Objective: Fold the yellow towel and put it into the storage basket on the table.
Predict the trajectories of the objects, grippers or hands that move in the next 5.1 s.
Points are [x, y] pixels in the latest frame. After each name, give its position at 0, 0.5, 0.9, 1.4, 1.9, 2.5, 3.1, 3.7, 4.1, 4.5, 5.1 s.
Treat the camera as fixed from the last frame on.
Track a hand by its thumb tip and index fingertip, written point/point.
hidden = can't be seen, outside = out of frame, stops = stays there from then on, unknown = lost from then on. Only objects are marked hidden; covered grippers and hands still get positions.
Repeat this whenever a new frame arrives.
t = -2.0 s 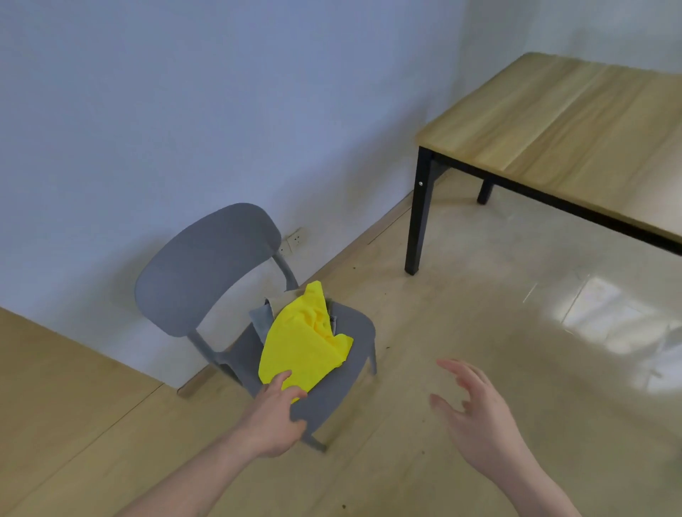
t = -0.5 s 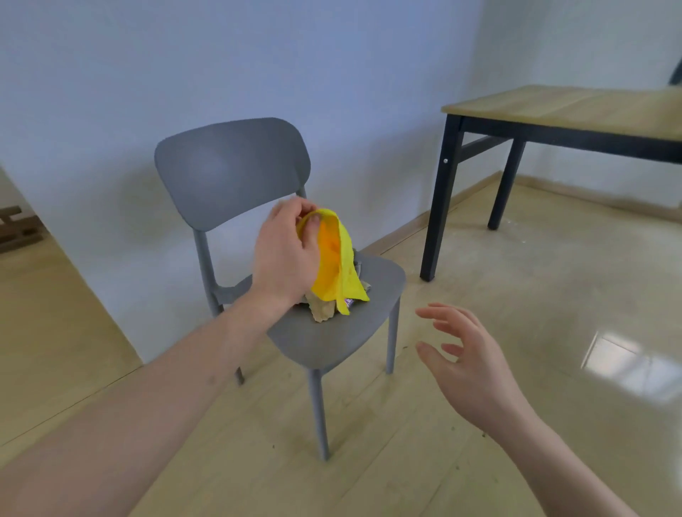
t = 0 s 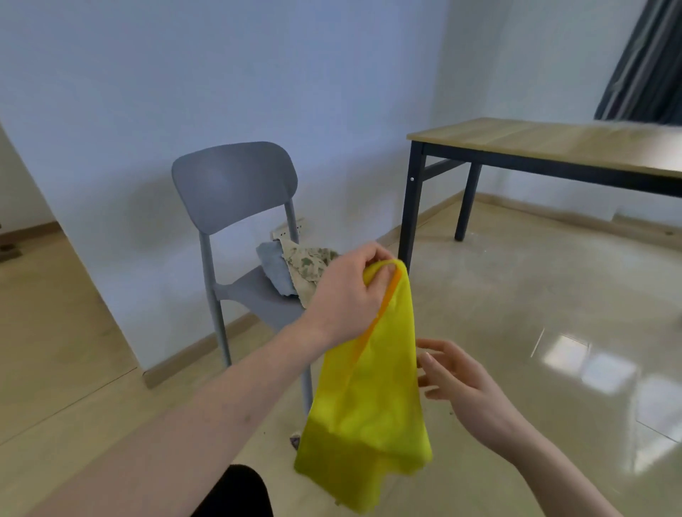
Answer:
yellow towel: [368, 394] [358, 451] [377, 425] [405, 465] [406, 439] [434, 447] [468, 462] outside outside outside outside
left hand: [393, 262]/[394, 265] [409, 378]/[401, 377] [412, 381]/[409, 382] [370, 394]/[366, 394] [367, 373]/[365, 378] [390, 363]/[387, 368] [419, 456]/[408, 454] [405, 507]/[402, 506] [404, 464]/[405, 464] [401, 456]/[403, 450] [408, 468]/[408, 450]
right hand: [424, 356]/[409, 344] [409, 428]/[411, 410] [413, 407]/[416, 398] [462, 426]/[450, 426] [479, 433]/[473, 441] [513, 409]/[500, 404] [544, 490]/[543, 492] outside [510, 503]/[509, 499] [508, 496]/[508, 489] [505, 508]/[511, 494]

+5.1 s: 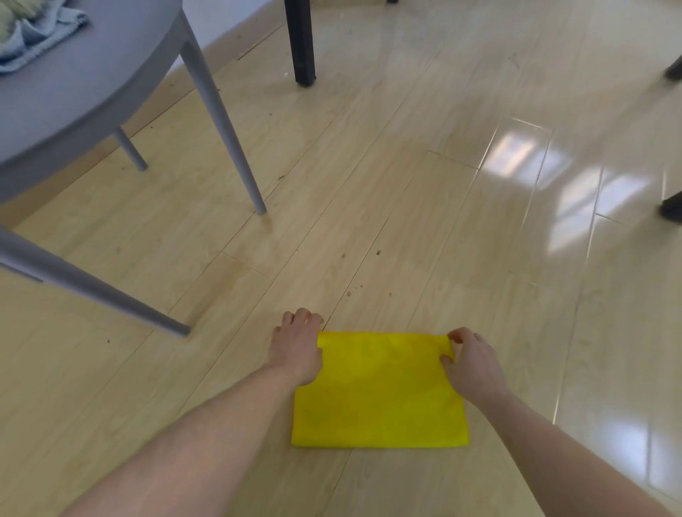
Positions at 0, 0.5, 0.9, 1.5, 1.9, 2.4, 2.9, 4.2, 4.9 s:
yellow towel: [380, 390] [380, 393] [386, 393] [386, 401] [390, 403] [383, 403] [381, 402] outside [210, 159]
left hand: [319, 343]/[321, 318] [323, 343]/[324, 331] [319, 360]/[327, 355] [341, 430]/[359, 399] [364, 448]/[381, 406] [340, 431]/[340, 395] [344, 406]/[329, 375] [217, 401]/[206, 281] [31, 10]/[103, 10]
right hand: [444, 356]/[451, 337] [436, 356]/[431, 351] [458, 365]/[446, 358] [455, 410]/[480, 399] [459, 397]/[467, 400] [404, 385]/[412, 378] [407, 399]/[411, 379] [302, 466]/[279, 378] [304, 115]/[304, 92]

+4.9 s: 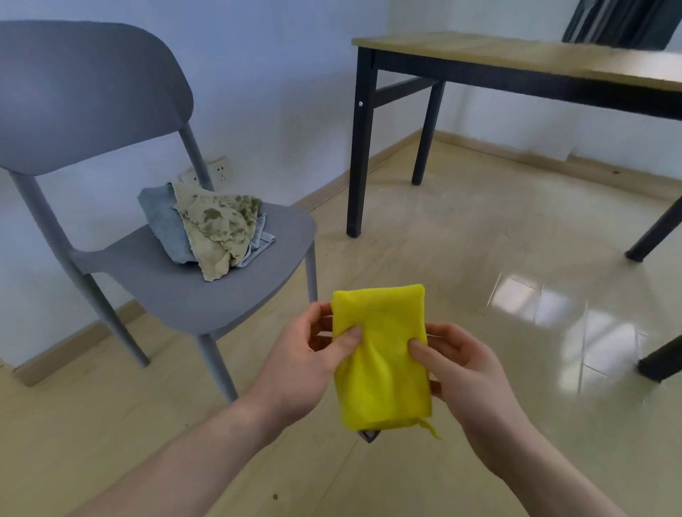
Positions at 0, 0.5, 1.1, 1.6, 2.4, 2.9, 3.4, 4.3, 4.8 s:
yellow towel: [382, 357] [408, 343] hidden outside outside outside outside outside outside
left hand: [359, 327]/[352, 305] [394, 297]/[382, 283] unknown
right hand: [410, 344]/[409, 333] [433, 303]/[430, 294] unknown

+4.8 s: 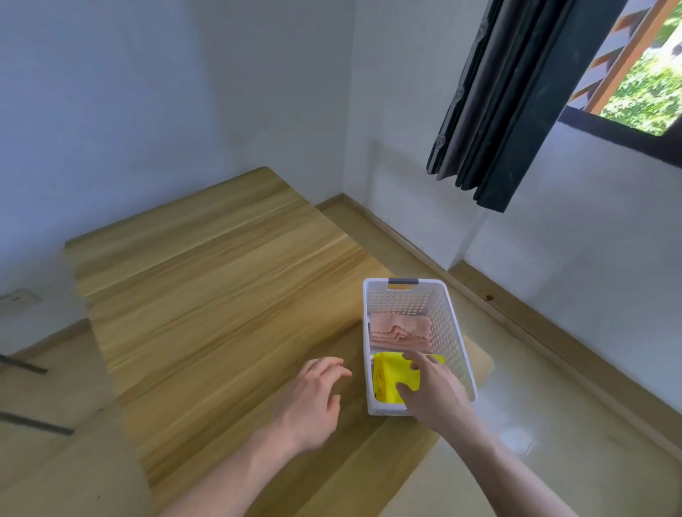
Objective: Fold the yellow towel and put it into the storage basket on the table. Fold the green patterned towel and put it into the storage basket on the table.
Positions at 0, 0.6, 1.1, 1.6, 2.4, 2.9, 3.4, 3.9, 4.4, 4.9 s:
left hand: [337, 389]/[352, 369] outside outside outside outside outside outside outside outside outside
right hand: [398, 384]/[402, 352] outside outside outside outside outside outside outside outside outside

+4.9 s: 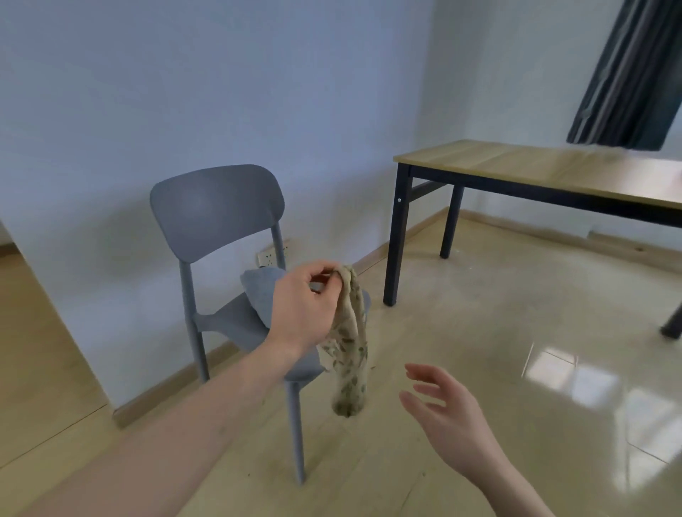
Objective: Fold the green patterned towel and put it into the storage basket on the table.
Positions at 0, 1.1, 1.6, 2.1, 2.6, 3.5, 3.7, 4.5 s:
green patterned towel: [346, 339] [372, 483] [425, 466] [355, 483] [372, 480] [443, 461] [462, 472] outside
left hand: [337, 271]/[348, 273] [383, 405]/[370, 416] [381, 419]/[359, 426] [400, 425]/[380, 448] [392, 417]/[383, 426] [411, 411]/[404, 414] [418, 456]/[412, 460] [397, 488]/[402, 489]
right hand: [403, 392]/[405, 370] [407, 450]/[409, 465] [437, 418]/[442, 422] [402, 454]/[399, 443] [443, 436]/[421, 446] [530, 441]/[522, 446] [558, 492]/[532, 484] outside

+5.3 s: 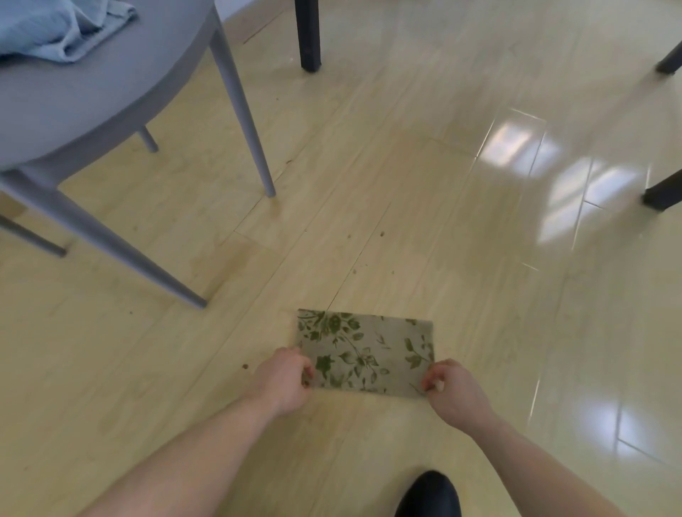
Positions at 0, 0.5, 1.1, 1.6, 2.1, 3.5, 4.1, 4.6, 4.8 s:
green patterned towel: [365, 353] [367, 359] [347, 367] [348, 366] [350, 373] [352, 381] [301, 186] [219, 101] [235, 112]
left hand: [317, 381]/[320, 372] [332, 396]/[339, 361] [298, 366]/[310, 360] [319, 351]/[310, 323] [332, 352]/[331, 343] [325, 387]/[322, 364] [230, 179]/[210, 167] [76, 55]/[55, 2] [139, 87]/[141, 63]
right hand: [430, 386]/[423, 381] [415, 353]/[422, 355] [362, 352]/[370, 348] [366, 345]/[376, 327] [375, 350]/[374, 339] [373, 388]/[378, 369] [382, 199]/[401, 162] [343, 136]/[340, 115] [327, 135]/[336, 107]

